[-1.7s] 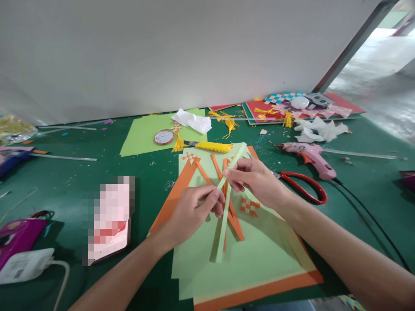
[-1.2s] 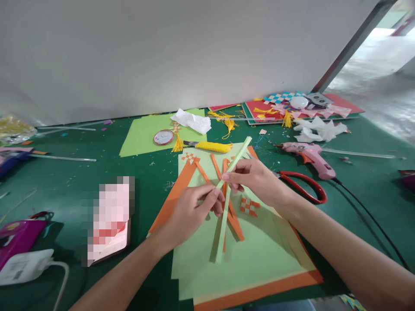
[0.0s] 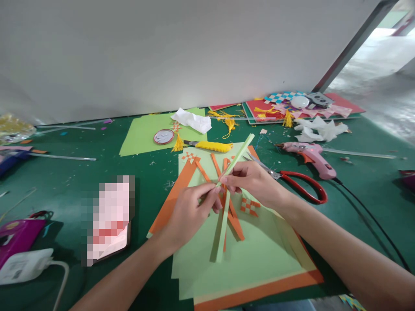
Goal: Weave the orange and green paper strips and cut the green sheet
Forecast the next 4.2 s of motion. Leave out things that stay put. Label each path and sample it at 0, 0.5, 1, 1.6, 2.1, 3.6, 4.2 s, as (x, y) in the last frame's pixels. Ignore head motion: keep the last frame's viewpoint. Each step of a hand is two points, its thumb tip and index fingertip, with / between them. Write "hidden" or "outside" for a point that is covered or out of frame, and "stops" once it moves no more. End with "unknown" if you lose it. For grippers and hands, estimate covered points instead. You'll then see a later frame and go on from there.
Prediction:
light green paper strip: (220, 181) (224, 175) (225, 173) (229, 168) (230, 163) (227, 159) (237, 156)

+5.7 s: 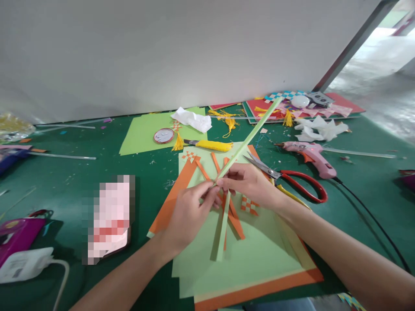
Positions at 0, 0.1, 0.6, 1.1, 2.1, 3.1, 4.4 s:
light green paper strip: (242, 148) (242, 148) (249, 146) (250, 146) (245, 144) (240, 154) (234, 166)
right hand: (216, 182)/(221, 187) (215, 183)/(221, 188) (217, 183)/(223, 189) (217, 180)/(224, 190) (219, 185)/(224, 190) (234, 173)/(236, 179) (222, 179)/(229, 189)

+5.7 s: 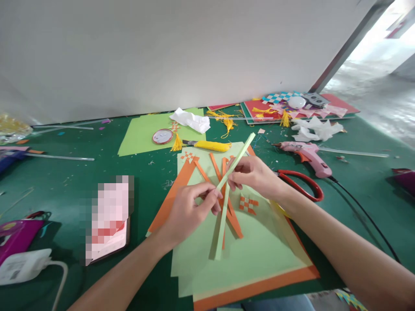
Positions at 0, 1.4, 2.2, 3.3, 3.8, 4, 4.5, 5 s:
light green paper strip: (222, 181) (216, 186) (212, 190) (205, 204) (205, 203) (205, 202) (203, 203) (203, 205)
right hand: (231, 180)/(232, 186) (220, 187)/(222, 192) (219, 185)/(223, 189) (220, 187)/(220, 191) (216, 187)/(222, 197) (218, 184)/(227, 191) (223, 179)/(228, 182) (223, 190)/(222, 191)

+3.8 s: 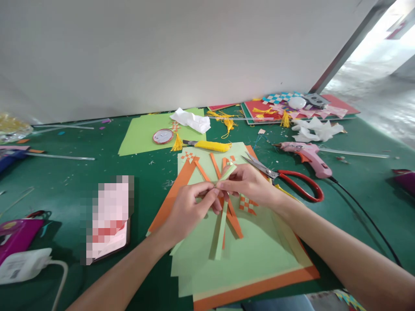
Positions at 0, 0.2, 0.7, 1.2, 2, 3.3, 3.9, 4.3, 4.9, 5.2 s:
light green paper strip: (206, 203) (205, 202) (203, 203) (204, 205) (204, 207) (226, 234) (228, 234) (228, 224) (222, 206) (222, 202)
left hand: (218, 190)/(223, 204) (218, 189)/(221, 206) (217, 190)/(220, 205) (218, 191)/(219, 209) (221, 193)/(224, 209) (217, 184)/(215, 192) (209, 178)/(208, 191) (214, 180)/(207, 196) (209, 176)/(205, 194) (214, 180)/(209, 195)
right hand: (216, 187)/(222, 197) (219, 184)/(227, 192) (223, 179)/(228, 182) (223, 190)/(222, 191) (239, 173)/(241, 173) (220, 184)/(222, 188) (217, 194)/(220, 196) (218, 191)/(221, 194) stops

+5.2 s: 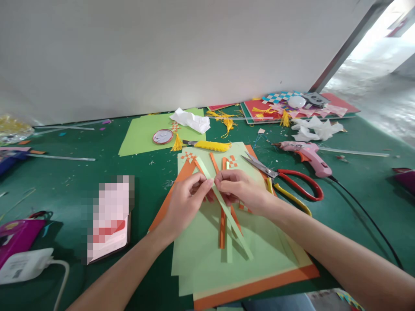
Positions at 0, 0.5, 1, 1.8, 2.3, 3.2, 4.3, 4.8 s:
light green paper strip: (222, 201) (216, 192) (207, 178) (191, 160) (190, 155) (220, 176) (214, 199) (214, 203)
left hand: (213, 179)/(209, 194) (214, 179)/(208, 195) (210, 176)/(206, 192) (208, 174)/(206, 191) (208, 175)/(203, 191) (223, 196)/(222, 214) (221, 192)/(224, 207) (220, 193)/(223, 208)

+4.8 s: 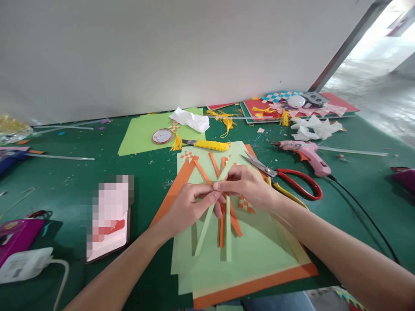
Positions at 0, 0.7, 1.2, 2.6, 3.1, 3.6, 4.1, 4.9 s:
light green paper strip: (213, 202) (210, 203) (206, 207) (199, 219) (197, 221) (194, 220) stops
right hand: (214, 187)/(223, 192) (216, 183)/(224, 190) (217, 186)/(225, 191) (219, 180)/(225, 186) (219, 180)/(224, 185) (221, 172)/(227, 179) (219, 188)/(225, 191) (236, 168)/(238, 172)

